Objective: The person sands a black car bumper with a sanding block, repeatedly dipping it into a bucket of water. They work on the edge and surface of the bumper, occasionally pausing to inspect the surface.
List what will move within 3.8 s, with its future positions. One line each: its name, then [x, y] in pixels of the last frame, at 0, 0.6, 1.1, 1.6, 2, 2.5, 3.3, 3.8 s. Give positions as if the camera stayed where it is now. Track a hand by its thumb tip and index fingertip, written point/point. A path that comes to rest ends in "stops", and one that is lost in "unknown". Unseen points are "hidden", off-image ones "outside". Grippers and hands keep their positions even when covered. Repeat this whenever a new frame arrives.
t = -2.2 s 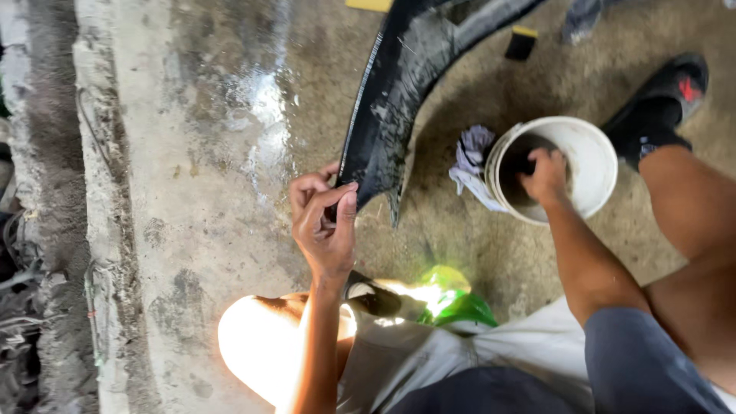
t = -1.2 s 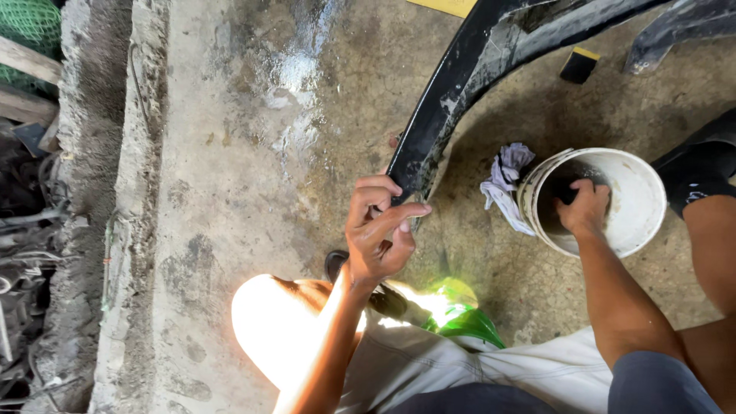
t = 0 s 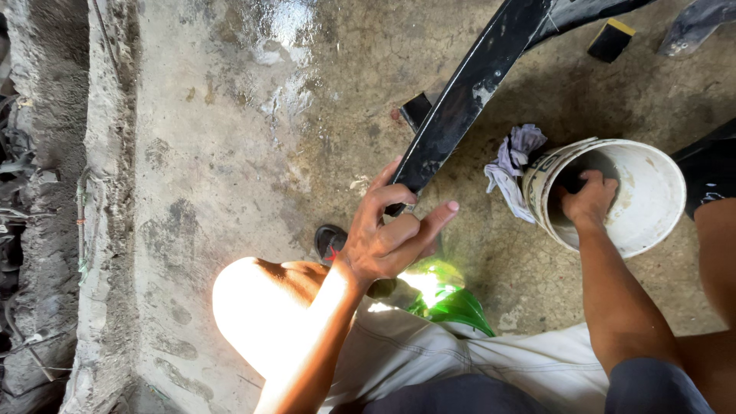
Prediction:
black car bumper: [490, 67] [485, 75] [486, 78] [485, 79] [484, 83] [482, 86] [474, 93] [517, 61]
black sanding block with yellow sandpaper: [573, 179] [572, 181] [572, 180] [573, 181] [572, 181] [572, 182] [572, 179] [555, 192]
left hand: [447, 223]/[460, 211] [461, 208]/[452, 219] [462, 213]/[456, 217] [460, 218]/[471, 217] [465, 222]/[472, 215] [461, 228]/[463, 231] [450, 255]/[445, 261] [473, 249]/[493, 258]
right hand: [553, 186]/[584, 173] [556, 187]/[585, 173] [557, 187]/[585, 173] [558, 187]/[586, 173] [556, 187]/[586, 174] [556, 187]/[586, 174] [556, 186]/[586, 171] [602, 164]/[615, 158]

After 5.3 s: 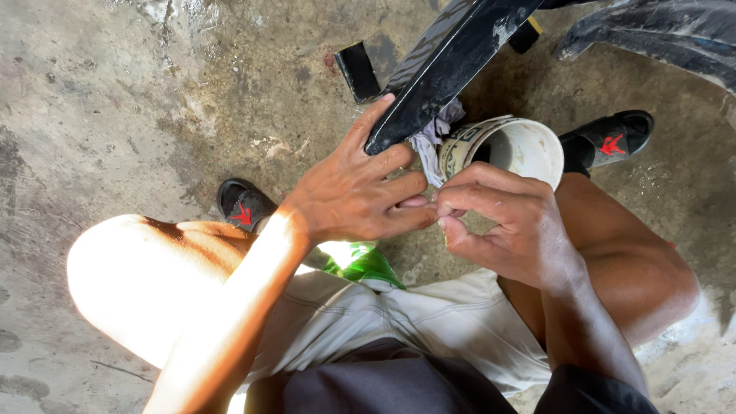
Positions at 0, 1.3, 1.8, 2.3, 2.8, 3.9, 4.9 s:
black car bumper: [460, 48] [449, 72] [446, 73] [444, 73] [436, 75] [434, 76] [432, 81]
left hand: [423, 209]/[437, 213] [421, 210]/[448, 224] [414, 194]/[470, 215] [426, 198]/[470, 204] [421, 206]/[461, 208] [429, 209]/[467, 186] [424, 207]/[467, 197]
right hand: [447, 220]/[444, 211] [448, 230]/[445, 208] [457, 234]/[455, 183] [463, 212]/[451, 164] [463, 210]/[443, 168] [463, 199]/[493, 126] [476, 195]/[498, 141]

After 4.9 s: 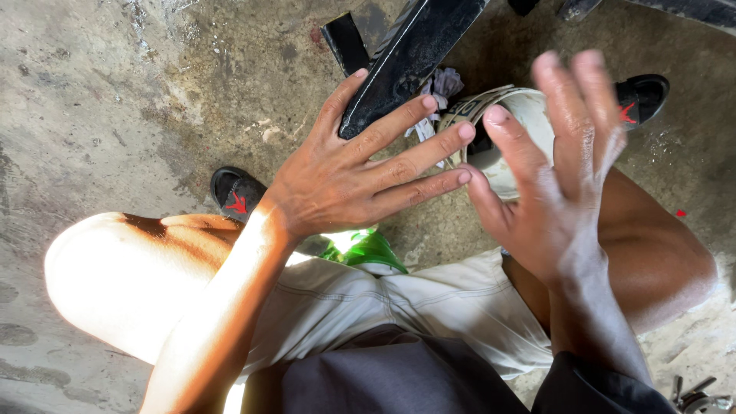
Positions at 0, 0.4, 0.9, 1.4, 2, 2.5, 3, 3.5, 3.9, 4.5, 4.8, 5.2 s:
black car bumper: [419, 48] [418, 51] [416, 53] [418, 55] [420, 57] [420, 66] [421, 75] [421, 82] [422, 85] [421, 88] [417, 89] [413, 89]
left hand: [417, 188]/[461, 176] [414, 185]/[463, 184] [419, 191]/[440, 182] [417, 192]/[436, 186] [417, 191]/[435, 204] [403, 186]/[411, 210] [409, 198]/[415, 219] [409, 203]/[402, 223] [401, 205]/[398, 224] [402, 204]/[400, 223] [406, 206]/[417, 223] [406, 205]/[424, 221]
right hand: [472, 173]/[493, 113] [469, 164]/[449, 131] [433, 197]/[421, 148] [452, 172]/[416, 150] [426, 205]/[423, 180] [442, 214]/[414, 197] [445, 219]/[421, 206] [439, 234]/[421, 213] [438, 237]/[422, 213] [442, 235]/[424, 213] [442, 242]/[421, 211] [439, 241]/[416, 207]

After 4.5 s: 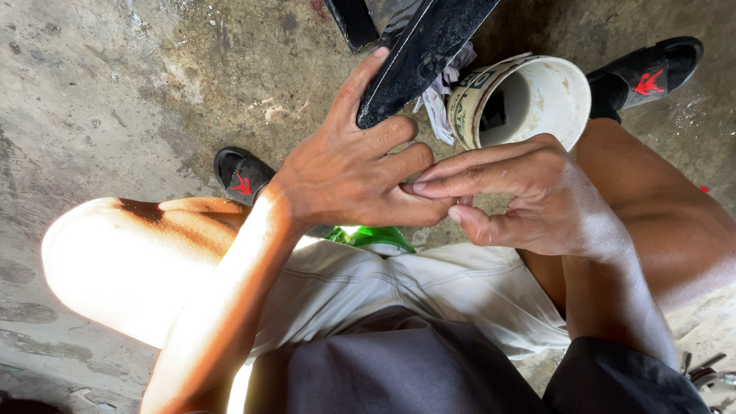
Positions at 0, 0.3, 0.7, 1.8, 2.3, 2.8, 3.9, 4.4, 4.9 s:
black car bumper: [429, 48] [425, 50] [420, 50] outside outside outside outside outside outside
black sanding block with yellow sandpaper: [493, 110] [493, 110] [493, 110] [492, 105] [497, 100] [499, 96] [508, 94] [516, 90] outside
left hand: [410, 180]/[408, 199] [413, 181]/[425, 199] [414, 180]/[434, 197] [373, 114]/[375, 31] [397, 107]/[380, 25] [406, 103]/[401, 10] [424, 104]/outside [426, 102]/[420, 1] [443, 58]/outside
right hand: [452, 212]/[433, 188] [452, 220]/[430, 187] [449, 218]/[425, 182] [476, 98]/[498, 86] [478, 96]/[496, 87] [476, 90]/[503, 81] [477, 89]/[511, 65] [470, 90]/[490, 67] outside

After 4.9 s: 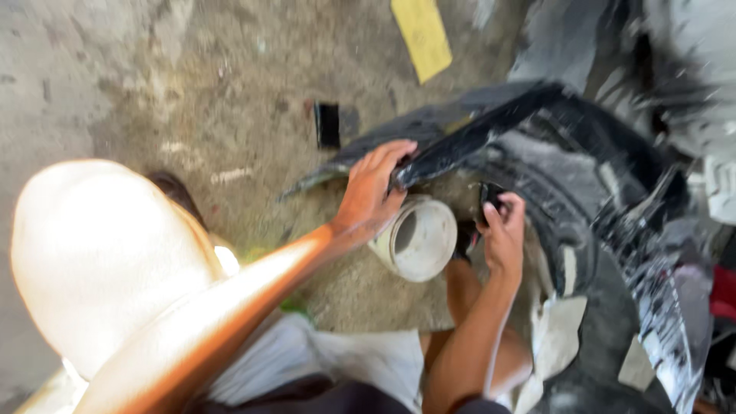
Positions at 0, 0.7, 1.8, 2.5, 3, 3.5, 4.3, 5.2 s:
black car bumper: [598, 144] [626, 166] [629, 162] [634, 153] [628, 154] [638, 159] [639, 165] [651, 168]
black sanding block with yellow sandpaper: [492, 204] [537, 124] [494, 139] [454, 161] [482, 142] [534, 114] [544, 108] [558, 101]
left hand: [398, 190]/[411, 148] [406, 182]/[421, 140] [408, 180]/[424, 137] [409, 175]/[424, 133] stops
right hand: [487, 205]/[501, 196] [516, 130]/[547, 114] [477, 155]/[495, 136] [451, 169]/[469, 152] [462, 151]/[479, 135] [492, 130]/[511, 116] [502, 119]/[521, 105] [531, 101]/[554, 92]

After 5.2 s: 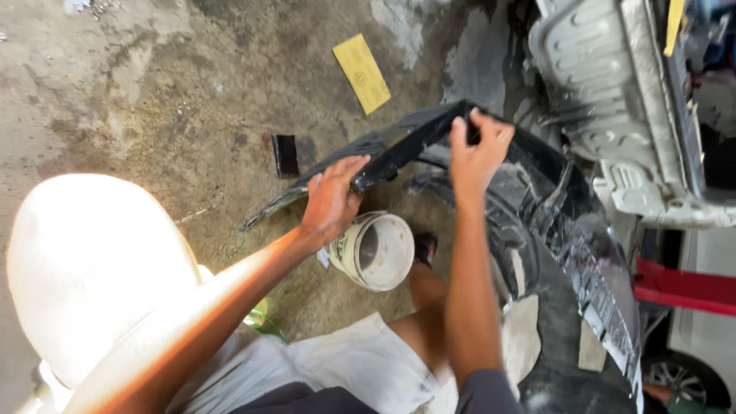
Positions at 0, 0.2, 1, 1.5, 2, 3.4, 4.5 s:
black sanding block with yellow sandpaper: [471, 127] [382, 199] [408, 166] [412, 169] [372, 190] [436, 150] [380, 181]
right hand: [452, 128]/[468, 120] [379, 202]/[391, 184] [396, 160]/[409, 148] [396, 171]/[411, 158] [375, 187]/[384, 174] [409, 163]/[424, 150] [383, 176]/[392, 164]

